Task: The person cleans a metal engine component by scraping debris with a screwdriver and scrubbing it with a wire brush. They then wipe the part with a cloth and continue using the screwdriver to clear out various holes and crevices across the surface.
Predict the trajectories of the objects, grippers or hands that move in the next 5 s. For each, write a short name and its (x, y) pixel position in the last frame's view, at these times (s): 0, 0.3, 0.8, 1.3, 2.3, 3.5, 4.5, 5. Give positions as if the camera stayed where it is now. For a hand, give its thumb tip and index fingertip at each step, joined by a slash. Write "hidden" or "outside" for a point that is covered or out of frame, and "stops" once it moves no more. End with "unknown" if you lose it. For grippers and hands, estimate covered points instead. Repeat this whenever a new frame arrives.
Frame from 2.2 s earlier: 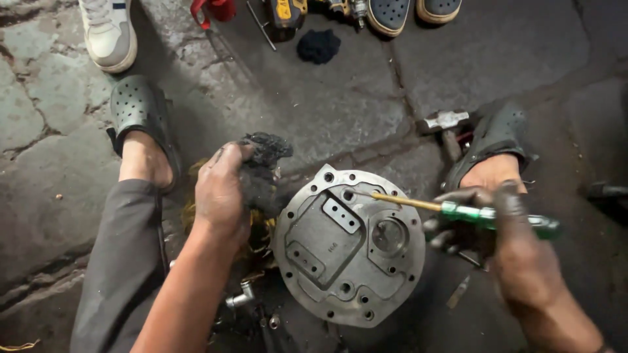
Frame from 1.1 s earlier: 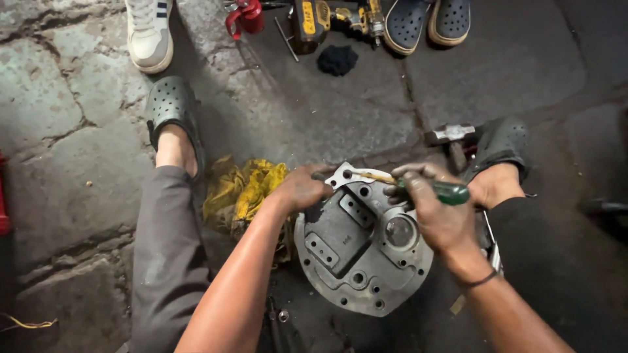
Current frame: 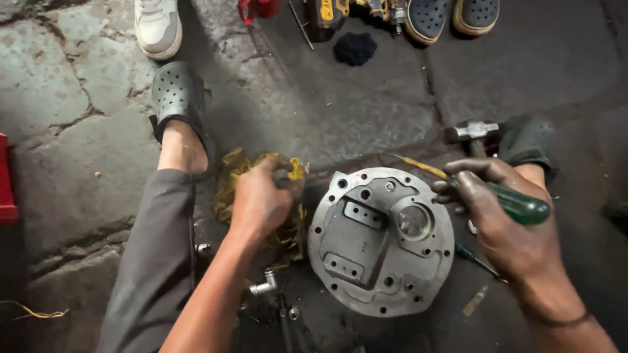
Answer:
green-handled screwdriver with yellow shaft: (469, 186) (477, 200) (406, 204) (334, 151) (467, 180) (458, 178) (451, 164) (407, 161)
dark grey scrubbing wad: (283, 178) (252, 183) (259, 206) (255, 211) (260, 208) (259, 201) (320, 181) (323, 177)
left hand: (300, 188)/(290, 169) (276, 172)/(270, 177) (269, 185)/(268, 185) (261, 184)/(260, 186) (268, 187)/(268, 189) (272, 182)/(273, 182) (325, 182)/(317, 169) (330, 186)/(325, 169)
right hand: (465, 176)/(447, 168) (469, 203)/(460, 189) (390, 207)/(391, 186) (348, 163)/(340, 133) (450, 181)/(456, 170) (457, 187)/(447, 179) (431, 163)/(442, 150) (392, 165)/(400, 151)

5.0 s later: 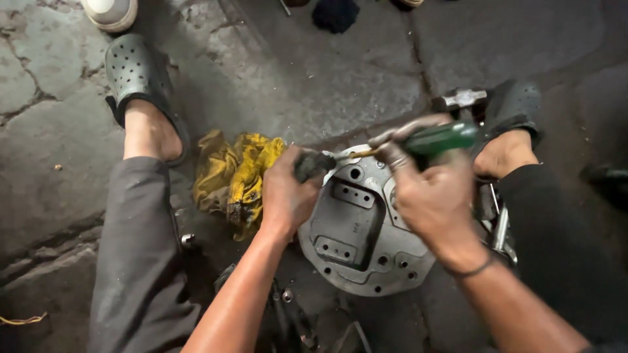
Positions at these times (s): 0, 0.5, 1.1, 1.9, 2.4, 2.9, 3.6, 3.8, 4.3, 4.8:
green-handled screwdriver with yellow shaft: (404, 145) (409, 141) (395, 144) (503, 135) (509, 138) (501, 144) (469, 148) (431, 150) (410, 167) (423, 159)
dark grey scrubbing wad: (313, 165) (317, 164) (320, 165) (246, 138) hidden hidden hidden hidden hidden hidden
left hand: (322, 174)/(315, 156) (322, 177)/(316, 153) (323, 178)/(315, 155) (251, 135)/(244, 137) (299, 163)/(291, 162) (299, 184)/(316, 164) (282, 169)/(292, 148) (281, 162)/(286, 148) (301, 166)/(302, 157) (313, 178)/(325, 163)
right hand: (388, 149)/(397, 135) (379, 147)/(388, 135) (372, 148)/(380, 139) (480, 133)/(489, 123) (480, 135)/(494, 122) (472, 139)/(483, 129) (435, 151)/(453, 137) (403, 151)/(413, 139) (394, 165)/(407, 156) (404, 158)/(417, 153)

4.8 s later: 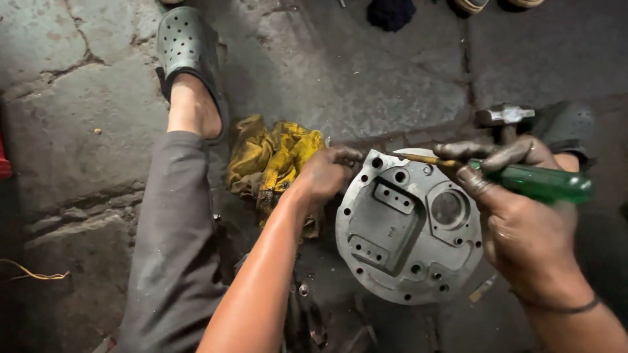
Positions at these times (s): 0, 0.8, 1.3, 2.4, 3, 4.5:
green-handled screwdriver with yellow shaft: (491, 171) (501, 180) (500, 181) (455, 176) (493, 164) (455, 200)
dark grey scrubbing wad: hidden hidden hidden hidden (338, 171) (365, 179)
left hand: (350, 173)/(364, 159) (331, 161)/(354, 151) (344, 172)/(360, 157) (330, 147)/(336, 133) (338, 139)/(349, 148) (361, 199)/(368, 178)
right hand: (467, 167)/(486, 163) (470, 179)/(490, 171) (470, 181)/(485, 176) (425, 170)/(439, 169) (459, 177)/(460, 166) (443, 161)/(446, 166)

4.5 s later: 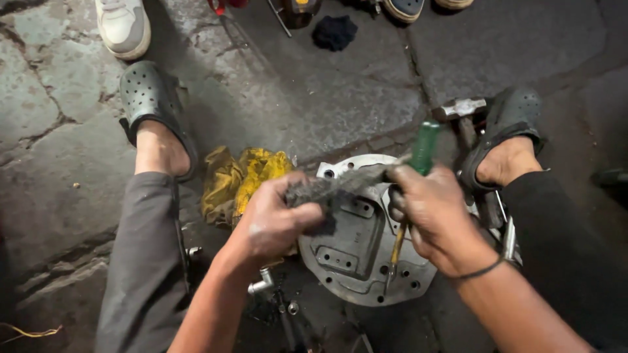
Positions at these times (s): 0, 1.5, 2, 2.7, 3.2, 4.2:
green-handled screwdriver with yellow shaft: (409, 201) (388, 160) (405, 147) (388, 152) (380, 162) (430, 147)
dark grey scrubbing wad: (324, 196) (314, 178) (312, 177) (315, 179) (317, 180) hidden
left hand: (321, 215)/(327, 195) (323, 193)/(309, 169) (319, 188)/(300, 150) (321, 190)/(309, 159) (323, 190)/(308, 160) (315, 183)/(326, 174)
right hand: (392, 167)/(395, 172) (364, 153)/(362, 156) (377, 139)/(373, 142) (368, 147)/(358, 149) (357, 155)/(354, 161) (407, 137)/(397, 141)

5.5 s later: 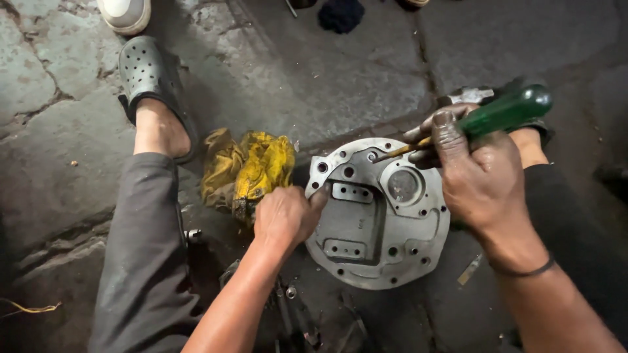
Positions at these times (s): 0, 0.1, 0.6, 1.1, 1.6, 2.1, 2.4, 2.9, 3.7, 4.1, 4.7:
green-handled screwdriver with yellow shaft: (461, 127) (463, 128) (454, 136) (452, 140) (508, 178) outside (342, 320) (324, 295) (333, 281) (333, 286) (333, 289)
round metal engine plate: (376, 213) (378, 210) (379, 201) (382, 199) (338, 143) (351, 153) (351, 153) (351, 153) (354, 156) (352, 156) (350, 152)
dark grey scrubbing wad: hidden hidden hidden hidden hidden (293, 249) (298, 243) (299, 245) (299, 249) (300, 248) (306, 249)
left hand: (329, 189)/(300, 211) (327, 193)/(300, 217) (305, 218)/(279, 221) (344, 181)/(314, 186) (282, 175)/(271, 194) (285, 230)/(294, 226) (299, 230)/(300, 220) (297, 226)/(300, 215) (315, 208)/(305, 213) stops
right hand: (436, 122)/(426, 129) (436, 119)/(422, 130) (427, 128)/(417, 139) (454, 111)/(428, 135) (508, 149)/(471, 171) outside/(337, 331) (339, 345)/(336, 328) (322, 330)/(316, 315) (334, 296)/(333, 289) (321, 298)/(326, 293) (336, 283)/(336, 280)

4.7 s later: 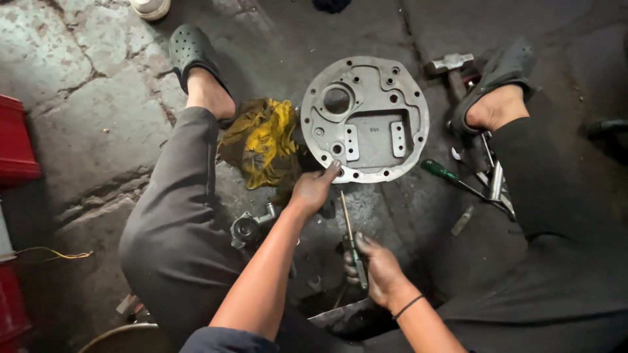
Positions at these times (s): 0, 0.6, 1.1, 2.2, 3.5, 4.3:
right hand: (355, 236)/(354, 236) (362, 231)/(350, 240) (356, 237)/(361, 234) (352, 244)/(365, 243) (358, 244)/(356, 253) (359, 237)/(352, 267)

